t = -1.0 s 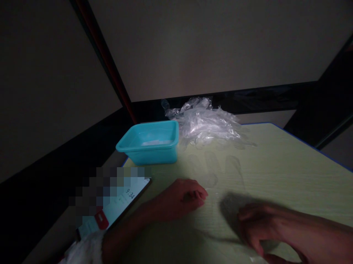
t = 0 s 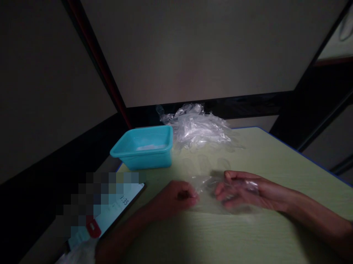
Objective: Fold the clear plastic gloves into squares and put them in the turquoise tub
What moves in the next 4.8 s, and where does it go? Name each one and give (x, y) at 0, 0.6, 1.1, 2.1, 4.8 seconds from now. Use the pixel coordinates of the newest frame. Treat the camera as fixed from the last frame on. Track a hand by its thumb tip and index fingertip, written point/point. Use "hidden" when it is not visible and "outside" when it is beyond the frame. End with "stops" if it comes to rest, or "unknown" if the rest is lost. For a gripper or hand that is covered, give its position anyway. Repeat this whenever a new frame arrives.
clear plastic glove: (218, 191) (214, 182) (214, 183) (220, 192) (218, 203)
left hand: (202, 202)/(194, 206) (198, 183)/(189, 188) (199, 187)/(191, 181) (199, 207)/(198, 183) (208, 208)/(217, 198)
right hand: (233, 185)/(231, 184) (233, 190)/(228, 177) (231, 186)/(230, 173) (265, 228)/(260, 213) unknown

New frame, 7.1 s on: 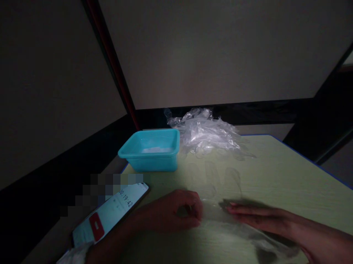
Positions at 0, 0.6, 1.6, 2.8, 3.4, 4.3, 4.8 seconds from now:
clear plastic glove: (220, 211) (222, 213) (215, 196) stops
left hand: (203, 225)/(197, 228) (202, 235)/(199, 238) (200, 190)/(190, 193) (192, 204)/(190, 180) (188, 196)/(183, 174) (184, 191)/(189, 184) (200, 204)/(207, 190)
right hand: outside/(237, 217) (263, 253)/(230, 233) (235, 201)/(224, 186) (235, 196)/(232, 177) (237, 193)/(234, 176) (238, 190)/(227, 182) (228, 203)/(213, 189)

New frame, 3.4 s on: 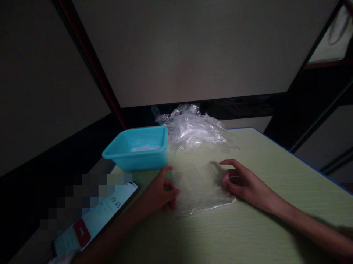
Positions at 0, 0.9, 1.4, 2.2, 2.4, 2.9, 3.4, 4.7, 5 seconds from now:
left hand: (178, 190)/(173, 170) (174, 186)/(179, 179) (189, 197)/(195, 183) (195, 208)/(197, 182) (195, 208)/(196, 182) (195, 208)/(196, 181) (195, 208)/(196, 182) (198, 210)/(197, 182) unknown
right hand: (222, 183)/(220, 167) (223, 180)/(214, 174) (214, 193)/(200, 181) (214, 206)/(201, 179) (213, 205)/(201, 179) (214, 206)/(201, 180) (213, 205)/(201, 179) (218, 214)/(204, 179) (219, 215)/(205, 179)

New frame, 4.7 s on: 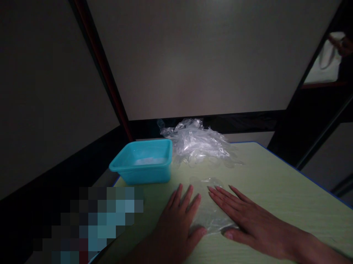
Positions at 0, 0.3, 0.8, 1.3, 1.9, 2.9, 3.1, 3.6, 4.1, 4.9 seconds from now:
clear plastic glove: (206, 207) (206, 207) (205, 208) (205, 208) (205, 208) (206, 204) (209, 201) (217, 204) (231, 236) (212, 229)
right hand: (225, 237)/(209, 196) (226, 238)/(210, 195) (224, 215)/(209, 187) (230, 229)/(214, 186) (233, 230)/(215, 189) (236, 218)/(230, 223) (237, 212)/(227, 212) (246, 194)/(240, 199) (255, 198)/(256, 211) (225, 197)/(227, 194)

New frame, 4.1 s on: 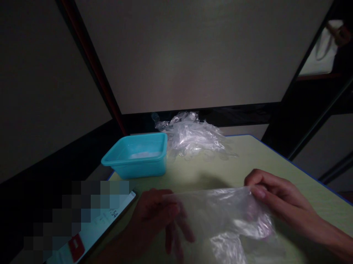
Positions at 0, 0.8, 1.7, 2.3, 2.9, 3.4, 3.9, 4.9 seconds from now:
clear plastic glove: (222, 223) (206, 218) (203, 225) (202, 216) (204, 216) (206, 217) (207, 217) (203, 217)
left hand: (184, 204)/(183, 221) (182, 208)/(180, 184) (175, 188)/(179, 178) (176, 192)/(181, 183) (182, 203)/(189, 194) (186, 203)/(192, 204) stops
right hand: (247, 187)/(248, 198) (219, 187)/(221, 185) (224, 208)/(218, 199) (232, 237)/(210, 184) (242, 242)/(225, 220) (236, 234)/(251, 247) (235, 234)/(249, 249) (230, 222)/(217, 218)

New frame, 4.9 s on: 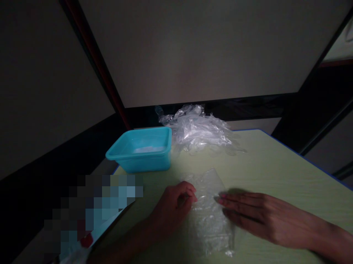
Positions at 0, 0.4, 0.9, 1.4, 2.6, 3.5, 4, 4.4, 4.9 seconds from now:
clear plastic glove: (210, 213) (212, 216) (212, 214) (207, 200) (207, 192) (206, 193) (204, 193) (205, 193) (208, 192)
left hand: (190, 199)/(196, 200) (191, 201)/(197, 204) (188, 198)/(190, 201) (189, 184)/(189, 198) (184, 207)/(183, 177) (182, 204)/(183, 177) (180, 202)/(182, 177) (230, 209)/(218, 179) (222, 214)/(201, 181)
right hand: (238, 219)/(224, 214) (243, 229)/(227, 224) (239, 226)/(228, 227) (225, 195)/(236, 210) (221, 179)/(218, 173) (225, 182)/(216, 177) (211, 213)/(201, 178) (214, 208)/(200, 180) (211, 214)/(202, 178)

